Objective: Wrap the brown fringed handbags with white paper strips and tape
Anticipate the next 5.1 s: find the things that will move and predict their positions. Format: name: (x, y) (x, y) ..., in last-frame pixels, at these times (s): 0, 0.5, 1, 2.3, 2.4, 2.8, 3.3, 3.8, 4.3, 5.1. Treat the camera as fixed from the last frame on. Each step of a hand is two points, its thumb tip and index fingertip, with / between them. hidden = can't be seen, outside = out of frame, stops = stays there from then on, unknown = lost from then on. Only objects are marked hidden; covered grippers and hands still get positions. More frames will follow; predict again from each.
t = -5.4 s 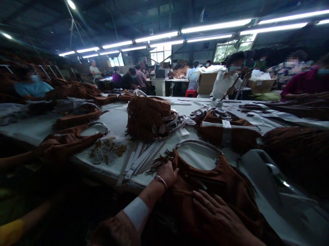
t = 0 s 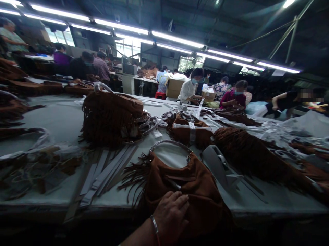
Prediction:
brown fringed handbag with ring handle: (182, 188) (181, 190) (181, 185) (180, 188) (180, 187) (183, 186) (183, 187) (184, 187) (185, 187) (180, 175)
wide white paper strip: hidden (233, 215) (195, 192) (188, 197) (188, 197) (188, 197) (186, 196) (188, 196) (188, 196) (183, 173)
left hand: (190, 223)/(192, 203) (189, 218)/(185, 193) (188, 218)/(184, 206) (184, 204)/(184, 203) (185, 205)/(183, 203) (185, 200)/(182, 201) (184, 207)/(176, 200) (186, 202)/(173, 197) (185, 201)/(181, 202) (179, 178)/(178, 178)

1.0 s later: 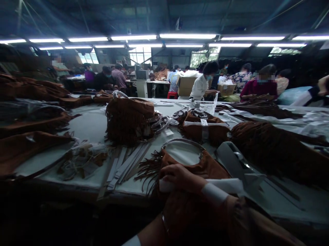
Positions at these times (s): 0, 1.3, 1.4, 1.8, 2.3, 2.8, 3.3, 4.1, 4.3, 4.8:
brown fringed handbag with ring handle: (190, 179) (190, 182) (190, 181) (192, 180) (192, 182) (194, 181) (194, 181) (190, 170) stops
wide white paper strip: (202, 185) (195, 191) (195, 190) (195, 191) (193, 191) (195, 190) (195, 189) (191, 168) stops
left hand: (197, 209)/(193, 198) (193, 197)/(193, 196) (194, 198)/(192, 196) (194, 193)/(192, 194) (193, 199)/(185, 192) (195, 195)/(183, 190) (194, 195)/(191, 196) (189, 172)/(187, 172) (192, 185)/(189, 174) (194, 197)/(188, 172)
right hand: (166, 176)/(164, 176) (212, 193)/(212, 197) unknown

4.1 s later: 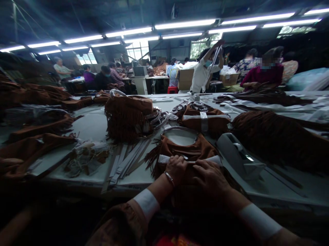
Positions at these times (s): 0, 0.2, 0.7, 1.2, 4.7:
brown fringed handbag with ring handle: (188, 163) (188, 163) (189, 163) (188, 163) (182, 158)
wide white paper strip: (190, 161) (190, 161) (191, 162) (189, 154) (189, 154)
left hand: (186, 165)/(185, 165) (189, 177)/(187, 167) (192, 188)/(186, 165) (180, 195)/(187, 168) (184, 179)/(188, 172)
right hand: (196, 176)/(192, 166) (199, 188)/(194, 168) (203, 187)/(192, 169) (212, 197)/(199, 190) (190, 163)/(191, 163)

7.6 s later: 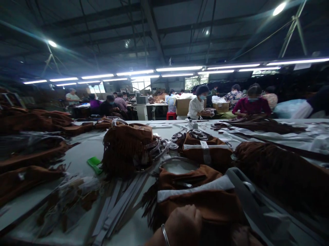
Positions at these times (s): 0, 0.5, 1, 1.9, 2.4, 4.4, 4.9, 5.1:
brown fringed handbag with ring handle: (194, 196) (194, 198) (200, 203) (200, 205) (198, 206) (189, 204) (189, 204) (193, 204)
narrow translucent white paper strip: hidden hidden hidden hidden hidden hidden (190, 189) (191, 200)
left hand: (196, 221)/(197, 222) (194, 220)/(195, 222) (202, 228)/(202, 228) (203, 235)/(204, 233) outside/(205, 236) (195, 241)/(197, 234) (197, 245)/(200, 235) outside/(205, 235)

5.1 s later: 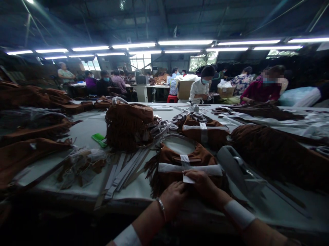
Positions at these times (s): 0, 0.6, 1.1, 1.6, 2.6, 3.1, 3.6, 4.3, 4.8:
narrow translucent white paper strip: (186, 167) (188, 171) (189, 174) stops
left hand: (189, 198)/(195, 191) (187, 194)/(191, 188) (188, 203)/(193, 195) (189, 206)/(194, 199) (190, 206)/(193, 198) (190, 206)/(193, 199) (189, 203)/(192, 198) stops
right hand: (189, 182)/(184, 182) (194, 195)/(183, 191) (198, 202)/(190, 198) (205, 210)/(197, 205) (202, 207)/(195, 202) (198, 208)/(191, 204) (203, 210)/(200, 213) (216, 202)/(208, 200) (212, 202)/(211, 206)

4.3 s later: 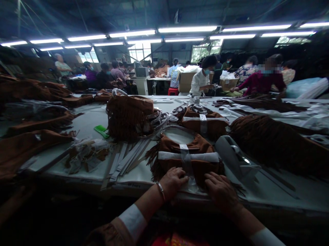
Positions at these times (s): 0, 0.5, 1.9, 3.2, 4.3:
left hand: (185, 184)/(189, 180) (185, 184)/(189, 180) (186, 184)/(188, 180) (186, 177)/(185, 180) (191, 185)/(193, 181)
right hand: (211, 185)/(203, 183) (207, 185)/(206, 188) (194, 190)/(193, 193) (192, 177)/(190, 175) (195, 176)/(194, 176)

